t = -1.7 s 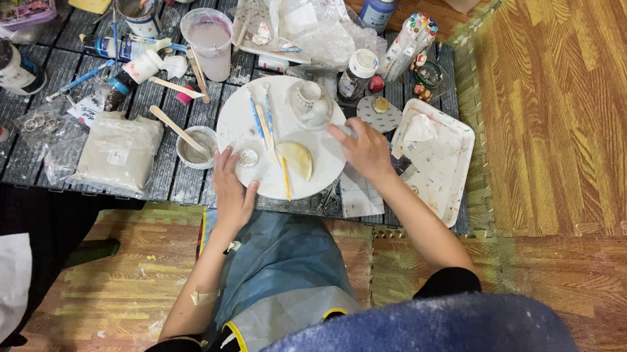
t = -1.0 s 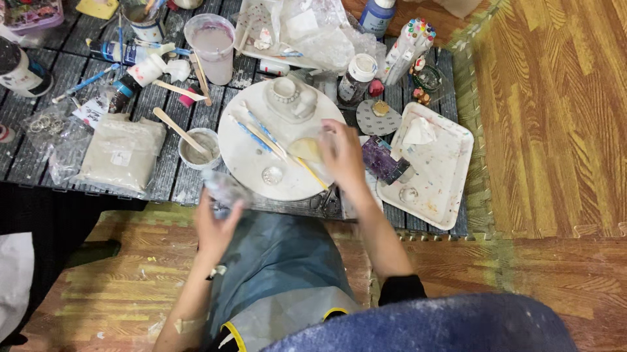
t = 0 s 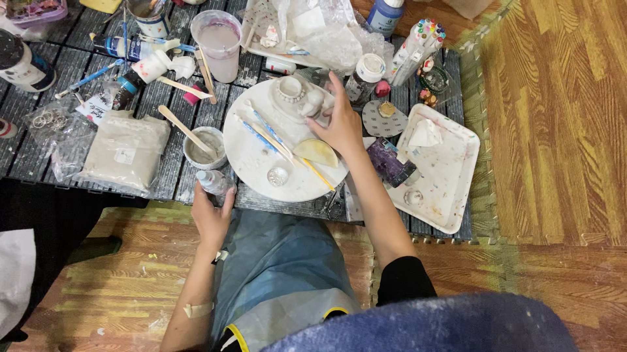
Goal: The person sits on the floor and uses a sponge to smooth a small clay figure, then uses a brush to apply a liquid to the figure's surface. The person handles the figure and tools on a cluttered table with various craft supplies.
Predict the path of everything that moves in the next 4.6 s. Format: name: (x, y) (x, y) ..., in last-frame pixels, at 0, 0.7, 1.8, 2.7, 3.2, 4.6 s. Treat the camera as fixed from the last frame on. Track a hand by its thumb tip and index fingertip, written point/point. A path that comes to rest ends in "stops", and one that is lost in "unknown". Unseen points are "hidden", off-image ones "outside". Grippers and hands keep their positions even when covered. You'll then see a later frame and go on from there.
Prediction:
left hand: (233, 189)/(210, 175) (231, 190)/(204, 174) (283, 211)/(281, 199) (284, 206)/(284, 194) (282, 205)/(282, 194) (305, 247)/(313, 238)
right hand: (308, 122)/(334, 74) (310, 120)/(338, 76) (321, 123)/(347, 93) (305, 125)/(338, 85) (315, 134)/(353, 93) (327, 140)/(327, 123)

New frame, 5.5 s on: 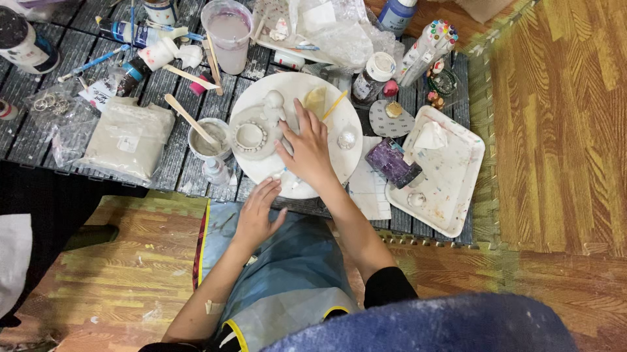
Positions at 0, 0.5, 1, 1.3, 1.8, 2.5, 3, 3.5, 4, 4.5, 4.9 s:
small clear spray bottle: (216, 171) (216, 171) (216, 171) (216, 171) (216, 171) (216, 171) (216, 171) (184, 171) (157, 158) stops
left hand: (285, 208)/(279, 187) (292, 216)/(285, 193) (309, 228)/(313, 211) (279, 214)/(273, 203) (277, 213)/(257, 193) (289, 217)/(281, 197) (282, 216)/(273, 199) (208, 180)/(162, 165) (198, 174)/(144, 171) (279, 201)/(256, 177) (268, 193)/(242, 169)
right hand: (277, 145)/(281, 123) (282, 149)/(277, 130) (290, 158)/(285, 149) (300, 160)/(298, 145) (290, 164)/(290, 143) (294, 182)/(304, 153) (309, 179)/(316, 158) (302, 198)/(323, 162) (311, 167)/(326, 141) (240, 43)/(240, 36) (381, 63)/(376, 58)

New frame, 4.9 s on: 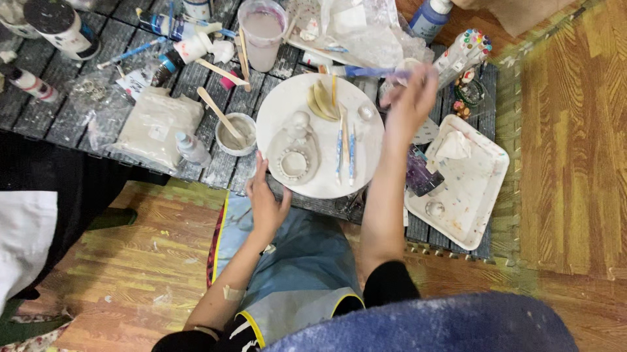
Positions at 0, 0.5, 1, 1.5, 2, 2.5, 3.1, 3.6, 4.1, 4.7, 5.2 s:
blue paintbrush: (364, 71) (345, 144) (345, 148) (342, 146) (351, 139) (351, 139) (350, 154) (326, 162) (327, 164) (330, 165) (332, 170)
left hand: (286, 188)/(264, 162) (289, 191)/(264, 165) (290, 194)/(267, 168) (292, 196)/(271, 171) (292, 197)/(271, 173) (293, 198)/(272, 173) (292, 199)/(274, 176) (294, 200)/(278, 178) (293, 201)/(283, 182) (295, 204)/(284, 184) (297, 206)/(287, 186)
right hand: (415, 70)/(410, 64) (381, 141)/(374, 142) (379, 147)/(373, 146) (378, 150)/(370, 150) (384, 142)/(376, 141) (386, 144)/(376, 144) (386, 152)/(378, 152) (350, 171)/(348, 170) (351, 174)/(346, 171) (359, 175)/(354, 171) (357, 185)/(354, 179)

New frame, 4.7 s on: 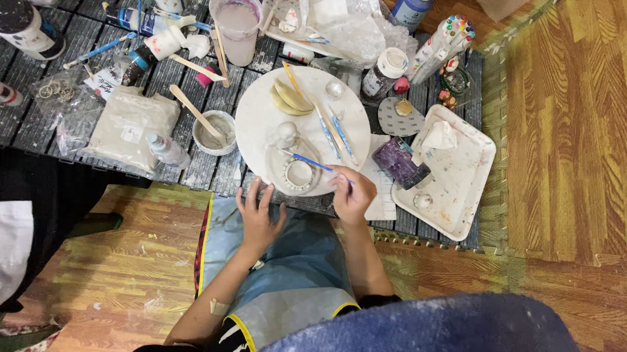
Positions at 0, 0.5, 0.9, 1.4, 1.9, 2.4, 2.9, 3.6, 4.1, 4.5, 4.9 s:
blue paintbrush: (315, 164) (316, 169) (310, 170) (335, 179) (343, 176) (346, 182) (376, 178) (337, 174) (341, 162) (327, 166) (392, 165)
left hand: (283, 205)/(270, 186) (285, 207)/(273, 188) (288, 212)/(283, 193) (287, 213)/(291, 198) (299, 218)/(306, 202) (300, 218)/(305, 205) (288, 217)/(292, 205) (262, 196)/(253, 167) (260, 194)/(253, 168) (259, 193)/(252, 167) (264, 197)/(259, 173)
right hand: (345, 173)/(339, 169) (343, 184)/(340, 177) (339, 185)/(336, 180) (371, 188)/(362, 183) (372, 192)/(369, 185) (377, 197)/(371, 190) (410, 198)/(402, 193) (365, 186)/(357, 180) (370, 170)/(365, 168) (353, 183)/(350, 178) (415, 202)/(410, 192)

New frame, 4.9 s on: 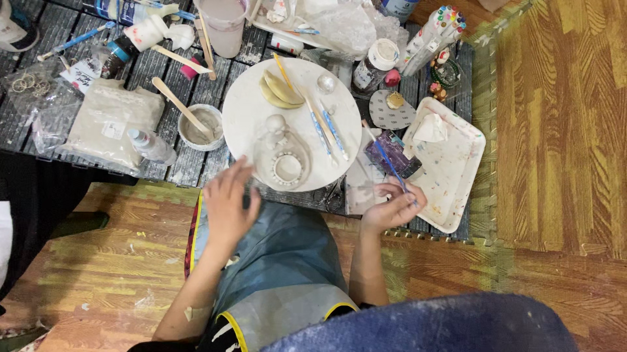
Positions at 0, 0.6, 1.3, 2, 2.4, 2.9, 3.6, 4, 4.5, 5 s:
blue paintbrush: (388, 161) (321, 136) (328, 117) stops
yellow sculpting tool: (283, 72) (283, 72) (293, 58) (312, 147) (319, 180) (319, 196) (329, 189) stops
left hand: (256, 192)/(250, 168) (273, 192)/(245, 157) (279, 188)/(241, 153) (288, 212)/(275, 184) (286, 208)/(281, 184) (302, 218)/(296, 190) (310, 228)/(314, 200) (311, 229)/(313, 200) (318, 218)/(305, 204) (316, 215)/(305, 197)
right hand: (409, 195)/(404, 185) (326, 172)/(328, 161) (298, 66)/(304, 43) (333, 149)/(333, 147) (331, 184)/(335, 183) (319, 206)/(323, 203) (330, 202)/(332, 197) stops

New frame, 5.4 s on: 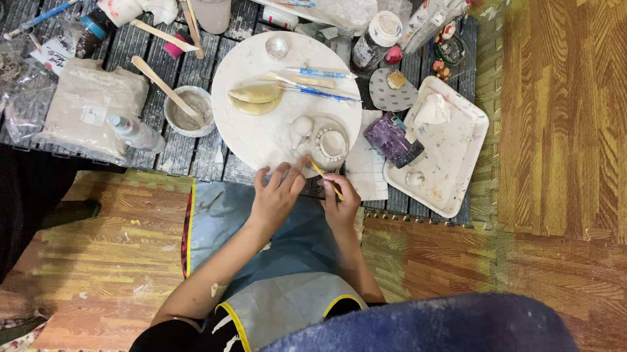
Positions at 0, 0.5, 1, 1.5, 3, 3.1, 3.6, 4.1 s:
yellow sculpting tool: (325, 178) (322, 180) (321, 183) (339, 180) (325, 190) (324, 190) (324, 194) (322, 194)
left hand: (295, 184)/(297, 177) (290, 188)/(296, 174) (290, 187)/(294, 177) (296, 189)/(288, 180) (298, 200)/(291, 168) (298, 201)/(288, 170) (302, 211)/(295, 171) (301, 210)/(288, 169)
right hand: (327, 181)/(327, 176) (322, 182)/(323, 177) (321, 184)/(322, 178) (340, 186)/(341, 181) (331, 193)/(331, 189) (330, 194)/(329, 191) (323, 196)/(328, 193) (320, 195)/(323, 192)

